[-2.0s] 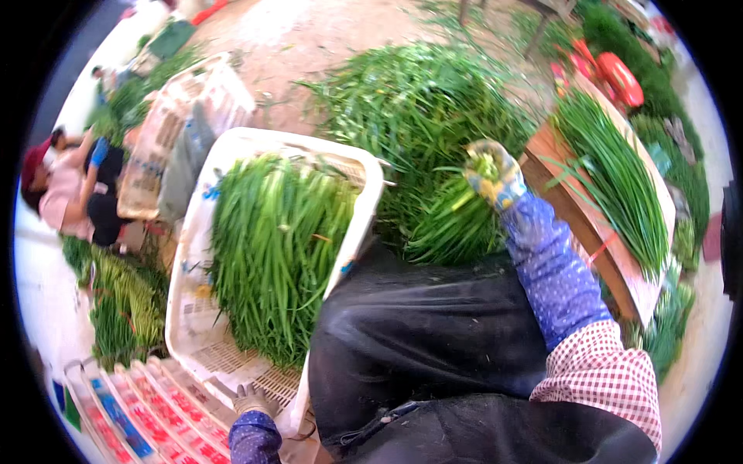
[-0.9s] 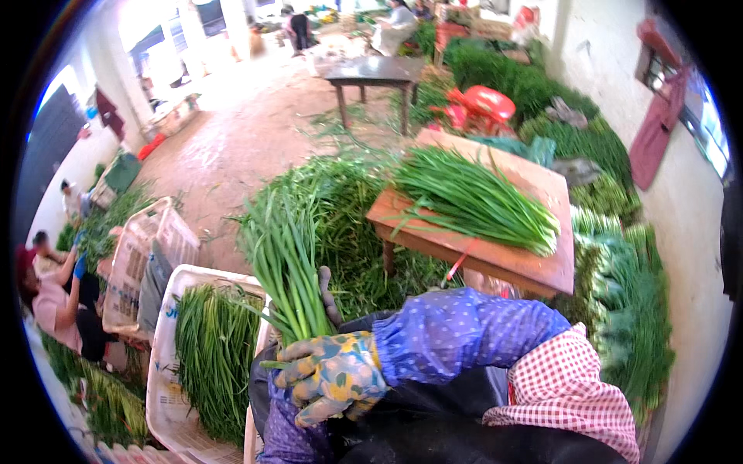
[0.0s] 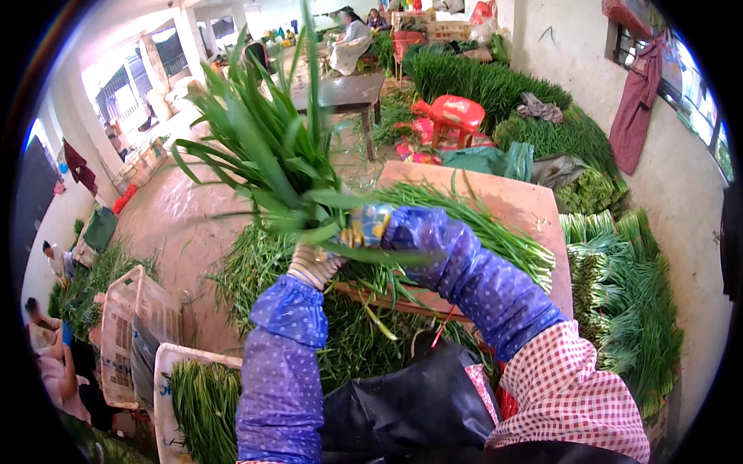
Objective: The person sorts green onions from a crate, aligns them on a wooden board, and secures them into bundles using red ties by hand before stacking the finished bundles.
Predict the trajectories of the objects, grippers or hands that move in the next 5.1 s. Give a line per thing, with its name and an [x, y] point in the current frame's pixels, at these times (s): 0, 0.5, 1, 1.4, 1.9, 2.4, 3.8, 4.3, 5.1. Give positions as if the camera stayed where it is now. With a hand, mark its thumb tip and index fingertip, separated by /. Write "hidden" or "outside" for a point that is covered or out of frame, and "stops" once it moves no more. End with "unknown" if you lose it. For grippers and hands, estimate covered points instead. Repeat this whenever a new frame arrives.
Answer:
handful of green onions: [279, 162] [174, 376] [253, 432] outside outside outside [331, 462] stops
left hand: [304, 222]/[329, 216] [247, 387]/[264, 388] [267, 456]/[276, 436] outside outside outside outside stops
right hand: [333, 199]/[307, 199] [218, 354]/[199, 346] outside [314, 397]/[294, 405] [300, 299]/[308, 308] [311, 419]/[300, 414] [320, 431]/[309, 413] [321, 440]/[315, 436] [305, 442]/[301, 444]

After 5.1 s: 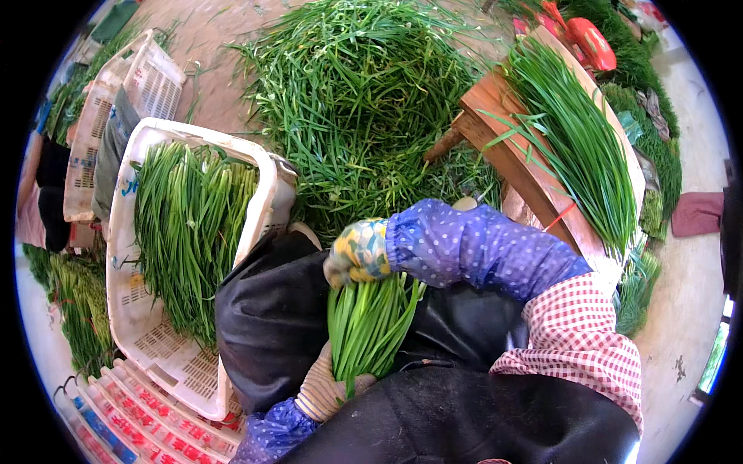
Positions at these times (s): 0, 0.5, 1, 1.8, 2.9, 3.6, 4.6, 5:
handful of green onions: [369, 325] [348, 330] [343, 333] [313, 334] [403, 341] [445, 385] [373, 152] [349, 115]
left hand: [370, 380]/[355, 333] [349, 405]/[341, 359] [347, 404]/[337, 357] [329, 396]/[323, 347] [380, 398]/[377, 341] [456, 390]/[463, 332] [378, 169]/[422, 134] [446, 195]/[450, 153]
right hand: [347, 283]/[335, 281] [373, 212]/[362, 209] [376, 172]/[367, 161] [394, 321]/[363, 292] [453, 344]/[428, 195] [472, 363]/[485, 329] [503, 173]/[513, 180] [517, 252]/[500, 186]

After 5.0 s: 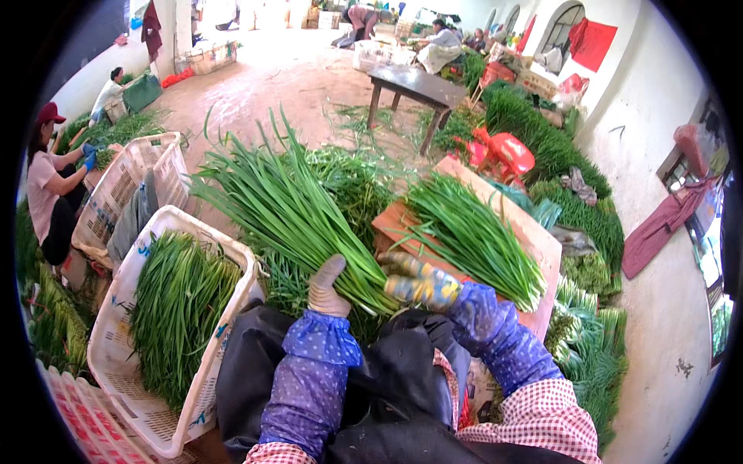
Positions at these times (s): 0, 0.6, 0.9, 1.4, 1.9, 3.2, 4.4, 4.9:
handful of green onions: [296, 220] [319, 156] [322, 258] [464, 235] [483, 239] hidden hidden hidden
large bunch of green onions: [476, 235] [476, 235] [476, 235] [476, 235] [476, 235] [465, 240] [467, 248] [469, 247]
red tie: [454, 285] [454, 285] [454, 285] [454, 285] [454, 285] [454, 285] [454, 285] [503, 241]
left hand: [338, 256]/[348, 243] [378, 230]/[377, 210] [312, 256]/[346, 247] [420, 199]/[434, 198] [470, 149]/[458, 113] [499, 300]/[519, 259] [500, 285]/[510, 255] [500, 287]/[511, 256]
right hand: [387, 285]/[381, 259] [384, 230]/[388, 194] [351, 279]/[350, 242] [506, 295]/[506, 276] [518, 285]/[519, 271] [511, 256]/[517, 262] [507, 297]/[514, 264] [504, 242]/[507, 239]

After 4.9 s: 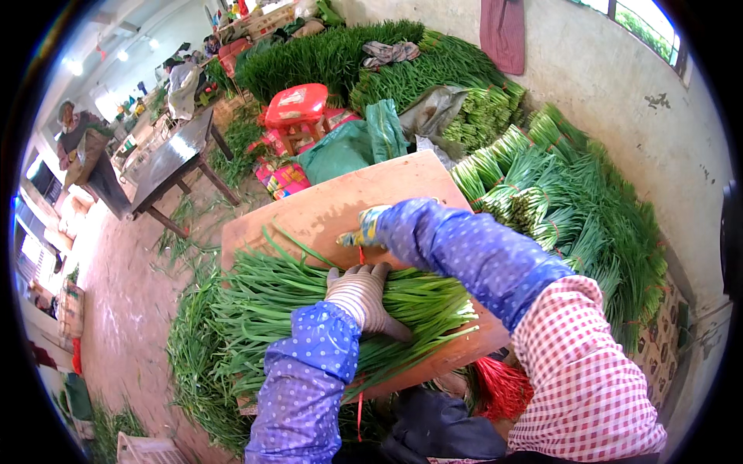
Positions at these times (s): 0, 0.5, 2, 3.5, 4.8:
large bunch of green onions: [337, 307] [340, 312] [355, 323] [335, 350] [311, 349]
red tie: [361, 255] [388, 244] [390, 255] [431, 379] [419, 306]
left hand: [410, 334]/[387, 265] [406, 335]/[377, 264] [400, 337]/[389, 261] [420, 345]/[384, 275] [423, 342]/[390, 276]
right hand: [367, 242]/[369, 226] [370, 225]/[378, 219] [407, 321]/[389, 268] [454, 387]/[452, 378] [396, 285]/[393, 274]

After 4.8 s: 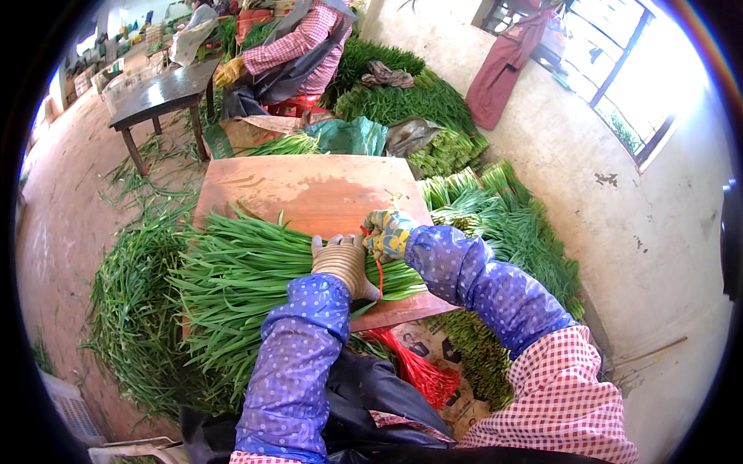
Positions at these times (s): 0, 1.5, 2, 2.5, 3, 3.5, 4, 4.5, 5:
large bunch of green onions: [290, 273] [303, 274] [317, 261] [338, 265] [367, 214] [276, 108] [289, 272] [301, 273] [299, 266]
red tie: [377, 267] [371, 285] [366, 266] [360, 300] [366, 307] [365, 304] [363, 301] [362, 299] [350, 288]
left hand: [377, 297]/[357, 238] [362, 305]/[357, 241] [337, 292]/[341, 235] [374, 316]/[343, 291] [413, 332]/[376, 274] [316, 235]/[327, 221] [372, 329]/[354, 297] [347, 297]/[342, 229] [342, 295]/[339, 229]
right hand: [365, 243]/[362, 236] [374, 325]/[364, 314] [375, 225]/[371, 216] [369, 299]/[367, 289] [384, 308]/[384, 242] [341, 237]/[343, 189] [339, 265]/[321, 234] [373, 331]/[371, 327] [351, 310]/[342, 313]

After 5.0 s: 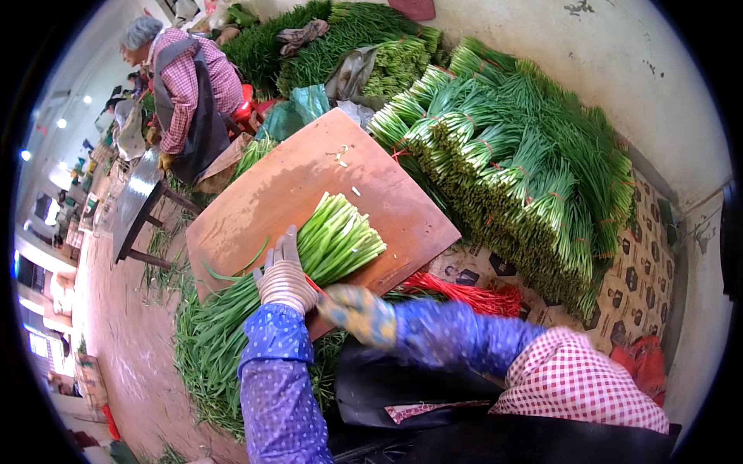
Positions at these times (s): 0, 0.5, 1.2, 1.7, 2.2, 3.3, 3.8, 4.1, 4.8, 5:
large bunch of green onions: [279, 278] [299, 342] [241, 440] [229, 442] [254, 451] [288, 433] [257, 419] [206, 411] [247, 397] [262, 407]
red tie: [313, 284] [396, 398] [268, 442] [265, 446] [318, 462] outside [322, 447] [310, 431] [347, 445] [355, 450]
left hand: [332, 282]/[298, 224] [299, 353]/[282, 322] outside/[257, 433] outside/[259, 425] outside/[310, 429] [320, 463]/[316, 421] [320, 443]/[303, 415] [293, 453]/[250, 414] [301, 435]/[265, 412] [295, 443]/[278, 418]
right hand: [325, 304]/[324, 307] [431, 284]/[399, 302] outside/[259, 405] outside [331, 457]/[319, 446] outside/[353, 457] outside/[343, 453] [340, 444]/[286, 385] [281, 404]/[262, 386] [297, 407]/[276, 391]

